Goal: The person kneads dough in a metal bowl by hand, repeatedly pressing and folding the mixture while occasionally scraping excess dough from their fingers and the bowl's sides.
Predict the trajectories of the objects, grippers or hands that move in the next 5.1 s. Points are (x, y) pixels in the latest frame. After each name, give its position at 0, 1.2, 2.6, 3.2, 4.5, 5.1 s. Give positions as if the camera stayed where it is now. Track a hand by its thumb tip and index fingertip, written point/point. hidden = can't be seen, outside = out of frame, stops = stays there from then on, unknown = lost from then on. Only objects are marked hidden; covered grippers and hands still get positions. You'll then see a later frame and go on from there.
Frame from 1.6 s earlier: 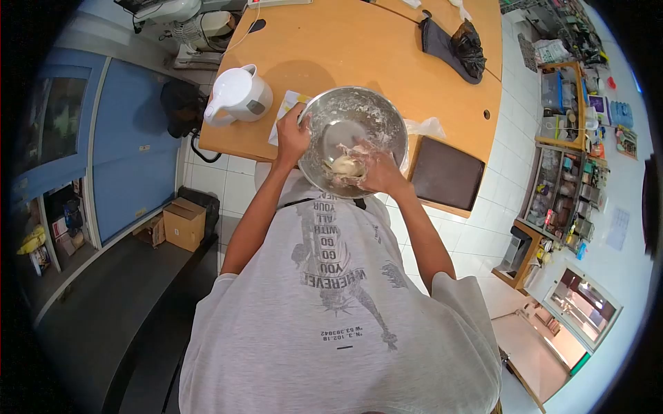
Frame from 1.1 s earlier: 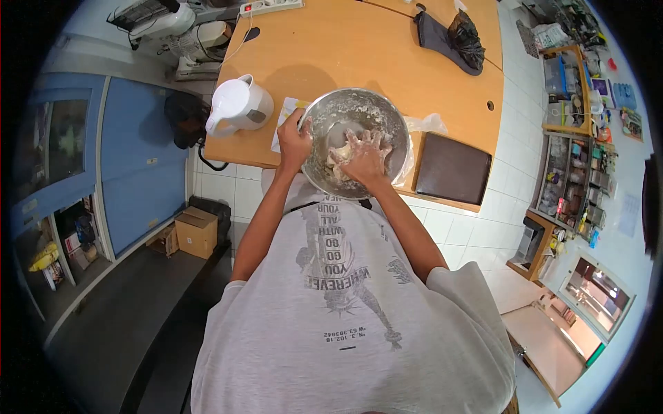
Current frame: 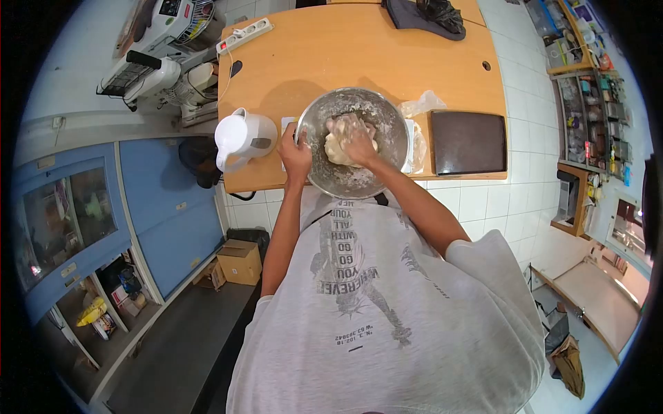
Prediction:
metal mixing bowl: (352, 143) (355, 143) (356, 143) (354, 143) (340, 137) (341, 138)
lump of dough: (345, 147) (354, 147) (367, 157) (354, 149) (334, 154) (343, 142)
left hand: (305, 128)/(303, 124) (308, 131)/(306, 128) (307, 132)/(305, 131) (304, 128)/(302, 128) (291, 129)/(289, 128) (292, 128)/(288, 131)
right hand: (331, 125)/(339, 115) (328, 145)/(329, 128) (345, 175)/(342, 158) (334, 120)/(332, 116) (346, 91)/(321, 101) (316, 148)/(325, 133)

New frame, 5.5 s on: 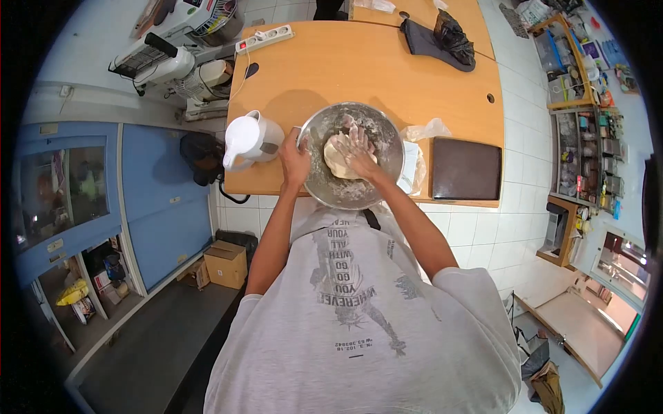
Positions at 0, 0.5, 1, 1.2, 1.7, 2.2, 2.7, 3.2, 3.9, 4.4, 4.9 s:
lump of dough: (344, 156) (340, 154) (351, 165) (354, 165) (347, 157) (340, 161) (346, 160) (345, 159) (352, 160) (350, 157) (356, 161)
left hand: (305, 135)/(303, 131) (302, 136)/(302, 127) (304, 134)/(305, 120) (306, 134)/(307, 118) (306, 131)/(307, 121) (305, 133)/(307, 121) (305, 136)/(306, 122) (307, 131)/(308, 122) (308, 137)/(308, 125) (307, 134)/(309, 123) (310, 140)/(312, 129)
right hand: (334, 142)/(351, 128) (331, 131)/(337, 120) (324, 167)/(335, 147) (327, 169)/(338, 153) (321, 141)/(334, 137) (378, 121)/(359, 116) (323, 174)/(324, 150) (334, 151)/(331, 149) (333, 170)/(329, 151) (322, 163)/(330, 153) (340, 181)/(348, 175)

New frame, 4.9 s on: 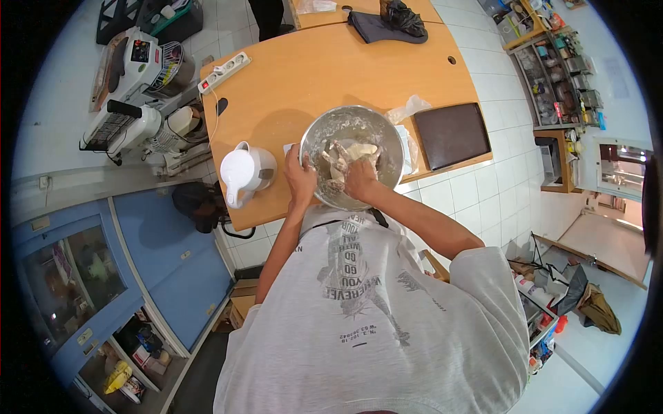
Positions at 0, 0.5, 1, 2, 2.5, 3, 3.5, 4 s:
lump of dough: (353, 158) (350, 158) (350, 158) (342, 167) (337, 168) (336, 167) (334, 166) (332, 158)
right hand: (344, 183)/(349, 175) (342, 181)/(336, 162) (326, 173)/(325, 156) (344, 163)/(343, 135) (341, 172)/(347, 145) (352, 196)/(338, 178) (338, 202)/(322, 190) (328, 178)/(319, 163)

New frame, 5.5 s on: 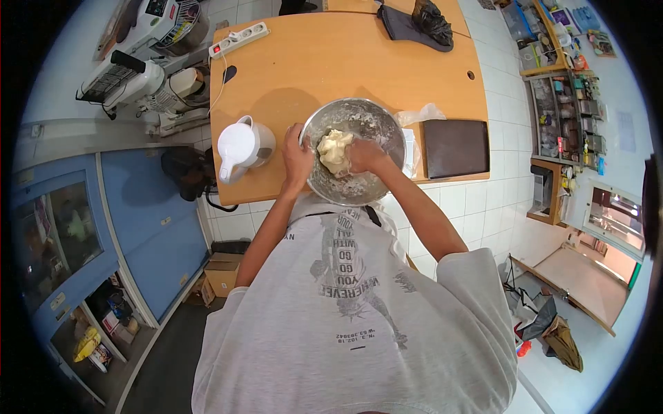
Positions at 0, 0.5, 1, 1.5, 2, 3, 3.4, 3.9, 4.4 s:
left hand: (308, 130)/(306, 127) (303, 135)/(302, 128) (304, 136)/(304, 128) (305, 136)/(303, 130) (303, 135)/(302, 129) (355, 151)/(348, 126) (359, 159)/(350, 127) (350, 163)/(349, 134) (356, 165)/(355, 139)
right hand: (348, 168)/(353, 157) (334, 184)/(335, 159) (325, 182)/(326, 159) (322, 160)/(323, 139) (328, 168)/(332, 142) (333, 176)/(333, 138) (332, 179)/(335, 139) (330, 186)/(330, 153) (331, 186)/(330, 149)

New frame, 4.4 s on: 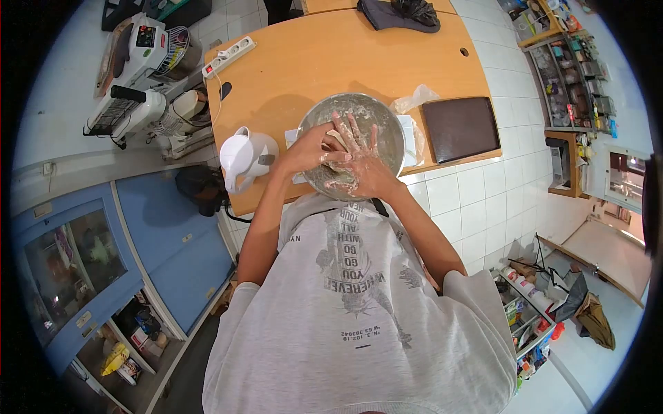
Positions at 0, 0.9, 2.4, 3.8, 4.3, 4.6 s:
left hand: (348, 157)/(346, 132) (337, 160)/(349, 138) (331, 147)/(333, 129) (335, 148)/(339, 128) (318, 142)/(324, 119) (323, 133)/(309, 104)
right hand: (327, 182)/(321, 145) (324, 198)/(314, 162) (338, 179)/(329, 151) (357, 163)/(355, 143) (335, 168)/(345, 126) (332, 163)/(341, 127)

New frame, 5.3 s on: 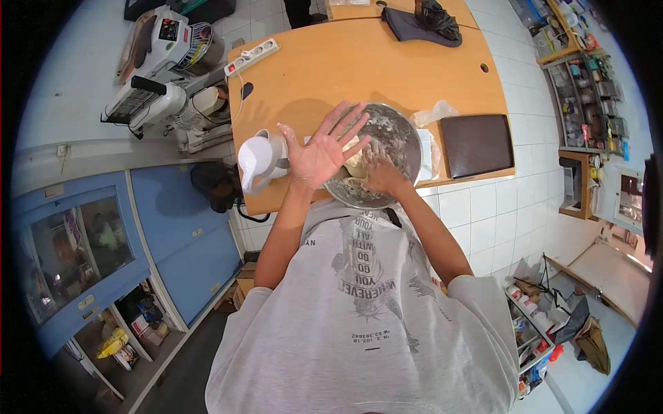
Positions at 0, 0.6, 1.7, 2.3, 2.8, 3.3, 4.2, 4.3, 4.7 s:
lump of dough: (355, 158) (367, 164) (350, 159) (351, 158) (359, 163) (358, 156) (355, 160) stops
left hand: (272, 123)/(345, 97) (365, 154)/(360, 135) (263, 129)/(290, 109) (324, 135)/(327, 120) (329, 139)/(332, 122) (333, 136)/(333, 125) (329, 149)/(331, 126) (328, 150)/(331, 128) (330, 142)/(331, 129)
right hand: (356, 182)/(365, 146) (381, 160)/(376, 149) (348, 167)/(343, 141) (341, 163)/(350, 130) (352, 178)/(353, 146) (358, 169)/(373, 139) (351, 169)/(350, 144) (352, 160)/(351, 155) (364, 138)/(364, 131)

